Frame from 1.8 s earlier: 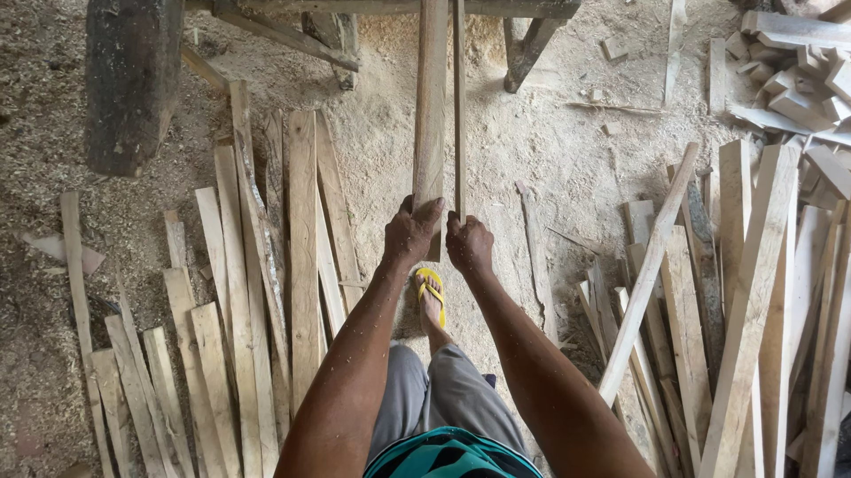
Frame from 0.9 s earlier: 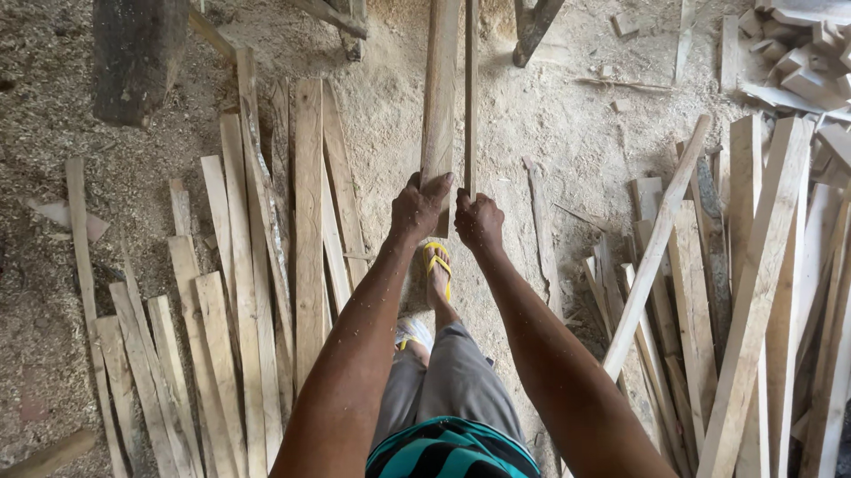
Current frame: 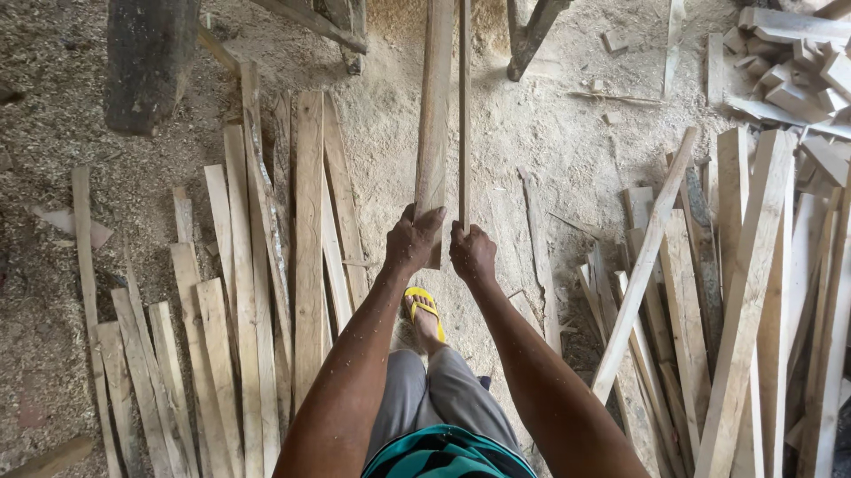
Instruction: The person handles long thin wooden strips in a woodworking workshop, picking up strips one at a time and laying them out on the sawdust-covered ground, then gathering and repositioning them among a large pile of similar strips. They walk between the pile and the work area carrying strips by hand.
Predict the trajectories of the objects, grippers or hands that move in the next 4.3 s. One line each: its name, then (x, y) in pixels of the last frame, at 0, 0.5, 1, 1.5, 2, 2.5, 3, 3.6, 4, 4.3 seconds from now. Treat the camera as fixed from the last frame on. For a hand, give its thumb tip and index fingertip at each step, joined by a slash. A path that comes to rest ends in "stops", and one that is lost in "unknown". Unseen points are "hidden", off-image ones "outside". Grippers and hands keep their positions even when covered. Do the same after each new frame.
thick wooden plank: (433, 122) (433, 131) (434, 131) (432, 141) (430, 154) (430, 154) (431, 160) (429, 168) (430, 177) (431, 187)
thin wooden strip: (464, 117) (464, 120) (464, 123) (462, 133) (462, 143) (464, 145) (462, 150) (462, 158) (464, 167) (465, 174)
left hand: (444, 215)/(435, 210) (445, 222)/(426, 219) (443, 231)/(435, 227) (441, 237)/(421, 237) (440, 246)/(424, 239) (441, 256)/(428, 241) (441, 261)/(426, 251) (441, 270)/(417, 264) (441, 274)/(423, 284) (441, 282)/(421, 276)
right hand: (455, 222)/(459, 240) (456, 232)/(457, 249) (455, 240)/(459, 257) (453, 248)/(456, 262) (455, 254)/(457, 269) (455, 260)/(457, 273) (452, 267)/(455, 279) (454, 276)/(454, 290) (456, 280)/(457, 295) (458, 285)/(458, 301)

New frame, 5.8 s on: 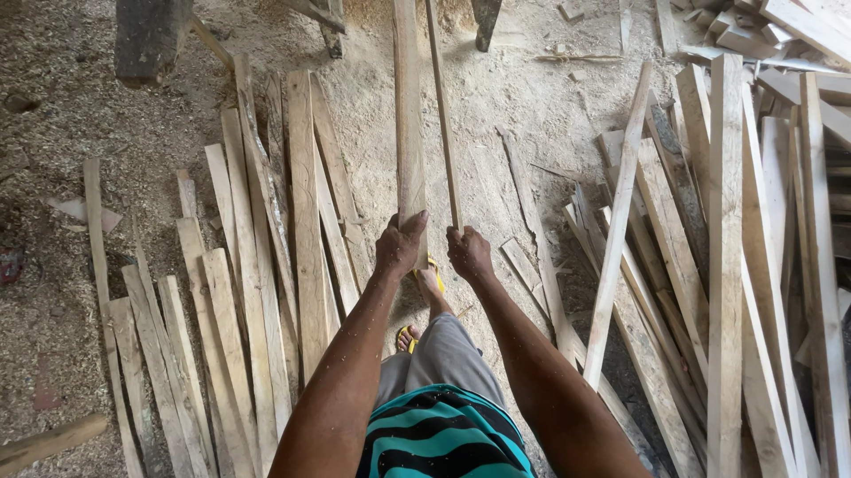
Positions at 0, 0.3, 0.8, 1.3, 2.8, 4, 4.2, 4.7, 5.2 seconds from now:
thick wooden plank: (410, 122) (409, 125) (410, 132) (409, 144) (413, 177) (412, 198) (410, 200) stops
thin wooden strip: (444, 117) (444, 118) (445, 124) (447, 134) (459, 166) (460, 185) stops
left hand: (430, 210)/(414, 227) (430, 217)/(418, 222) (432, 227)/(411, 228) (428, 237)/(420, 236) (434, 262)/(410, 261) (431, 284)/(414, 282) (430, 289)/(412, 284) (428, 296)/(410, 292) (431, 303)/(411, 296)
right hand: (450, 226)/(453, 244) (451, 229)/(454, 247) (454, 237)/(454, 255) (455, 246)/(452, 257) (465, 267)/(464, 279) (467, 287)/(466, 300) (467, 290)/(465, 304) (466, 297)/(464, 309) (467, 303)/(465, 316)

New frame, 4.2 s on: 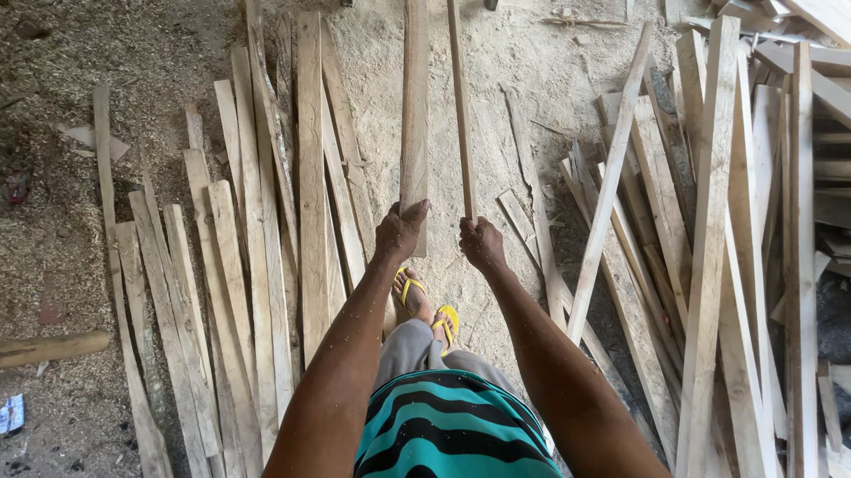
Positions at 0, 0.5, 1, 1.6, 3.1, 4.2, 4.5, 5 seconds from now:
thick wooden plank: (415, 117) (413, 117) (414, 121) (413, 132) (414, 168) (411, 220) (413, 235) (430, 276)
thin wooden strip: (463, 113) (462, 113) (461, 114) (463, 126) (461, 157) (450, 209) (460, 220) (499, 263)
left hand: (430, 202)/(412, 206) (428, 208)/(409, 214) (430, 215)/(411, 217) (429, 225)/(408, 227) (430, 258)/(408, 257) (422, 330)/(406, 318) (439, 377)/(408, 346) (453, 411)/(438, 390)
right hand: (464, 215)/(461, 231) (463, 222)/(460, 236) (463, 227)/(461, 241) (465, 237)/(462, 252) (464, 272)/(472, 244) (448, 339)/(459, 310) (463, 354)/(467, 325) (511, 420)/(518, 370)

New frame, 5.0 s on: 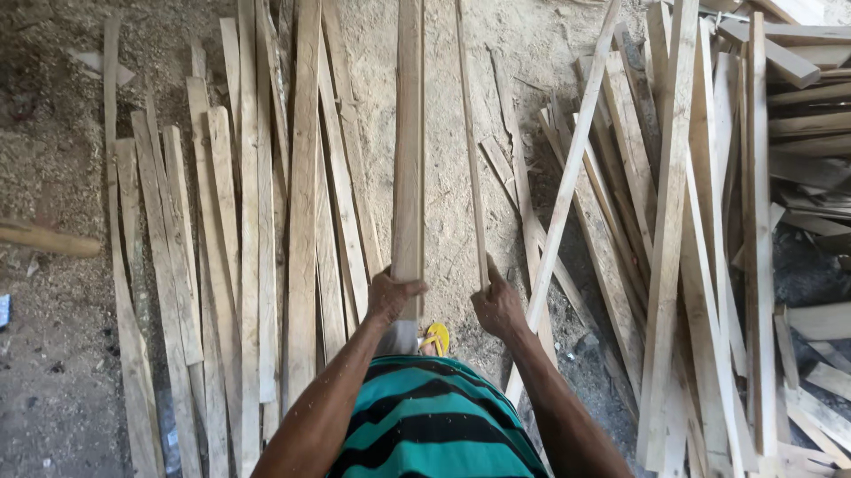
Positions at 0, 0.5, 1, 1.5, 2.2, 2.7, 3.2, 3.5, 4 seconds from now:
thick wooden plank: (410, 159) (409, 153) (394, 70) outside outside stops
thin wooden strip: (472, 146) (465, 153) (447, 72) outside (451, 49) (493, 93) (516, 83) (538, 94) (599, 60)
left hand: (426, 286)/(414, 278) (413, 295)/(418, 278) (393, 176)/(410, 172) (373, 3)/(370, 25) (471, 54)/(461, 72) (543, 234)/(514, 230) (485, 25)/(480, 51) (516, 37)/(513, 42) (601, 47)/(598, 53)
right hand: (479, 293)/(488, 253) (488, 317)/(491, 276) (465, 204)/(473, 163) (448, 92)/(457, 58) (469, 198)/(472, 181) (481, 128)/(521, 102) (530, 180)/(549, 151) (538, 163)/(572, 151) (591, 114)/(620, 114)

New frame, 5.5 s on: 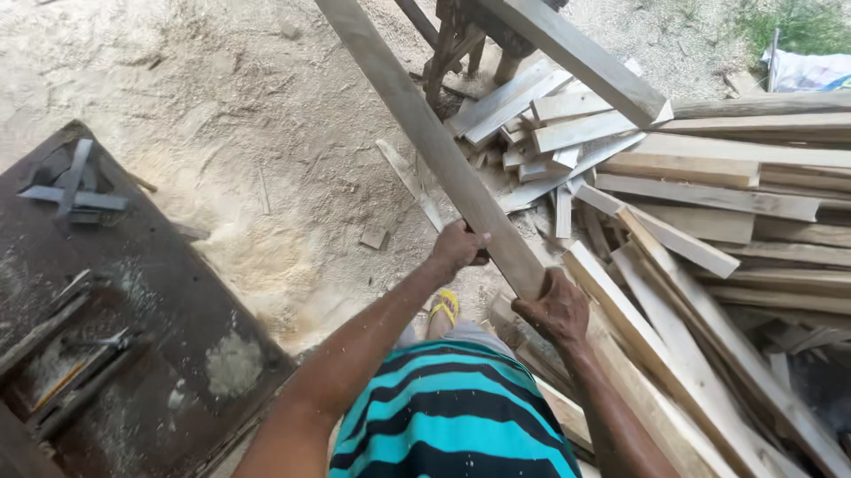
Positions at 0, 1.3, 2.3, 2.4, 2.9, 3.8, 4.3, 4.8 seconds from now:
thin wooden strip: (485, 219) outside outside outside outside outside stops
grey weathered plank: (578, 56) (578, 56) outside outside outside outside outside hidden
left hand: (488, 236)/(487, 232) outside (356, 14)/(349, 15) (358, 7)/(351, 8) outside outside outside outside/(33, 11)
right hand: (518, 305)/(544, 292) outside (421, 21)/outside (422, 17)/outside outside outside outside outside

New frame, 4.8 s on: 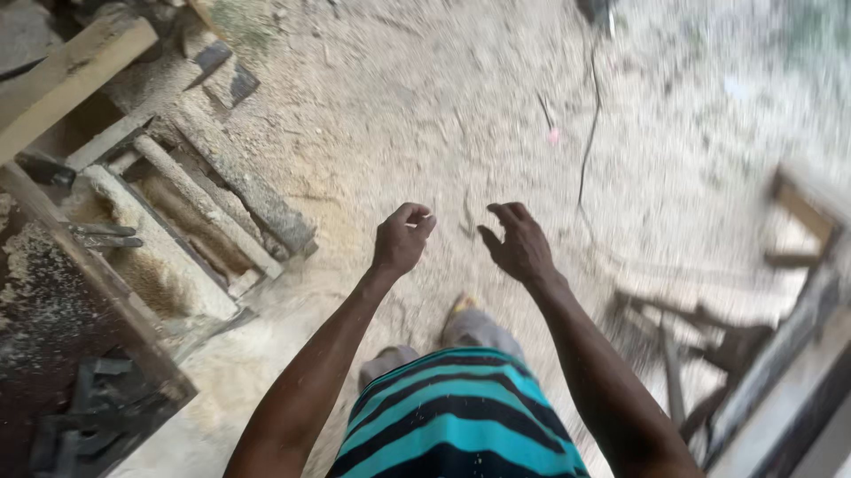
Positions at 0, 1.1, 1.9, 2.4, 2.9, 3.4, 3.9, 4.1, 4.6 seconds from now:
thick wooden plank: (66, 82) (66, 82) (66, 82) (66, 82) (66, 82) (38, 133) (79, 145) (113, 118) (254, 32)
left hand: (433, 218)/(426, 213) (242, 76)/(238, 87) (112, 52)/(109, 68) (47, 31)/(50, 54) (61, 38)/(72, 65) (157, 86)/(163, 129) (209, 78)/(213, 133) (238, 54)/(238, 114) outside/(338, 39)
right hand: (480, 227)/(489, 205) (251, 21)/(234, 8) (143, 41)/(84, 23) (118, 37)/(50, 31) (125, 46)/(63, 47) (189, 104)/(163, 106) (250, 94)/(240, 97) (271, 80)/(261, 84) (382, 12)/(350, 5)

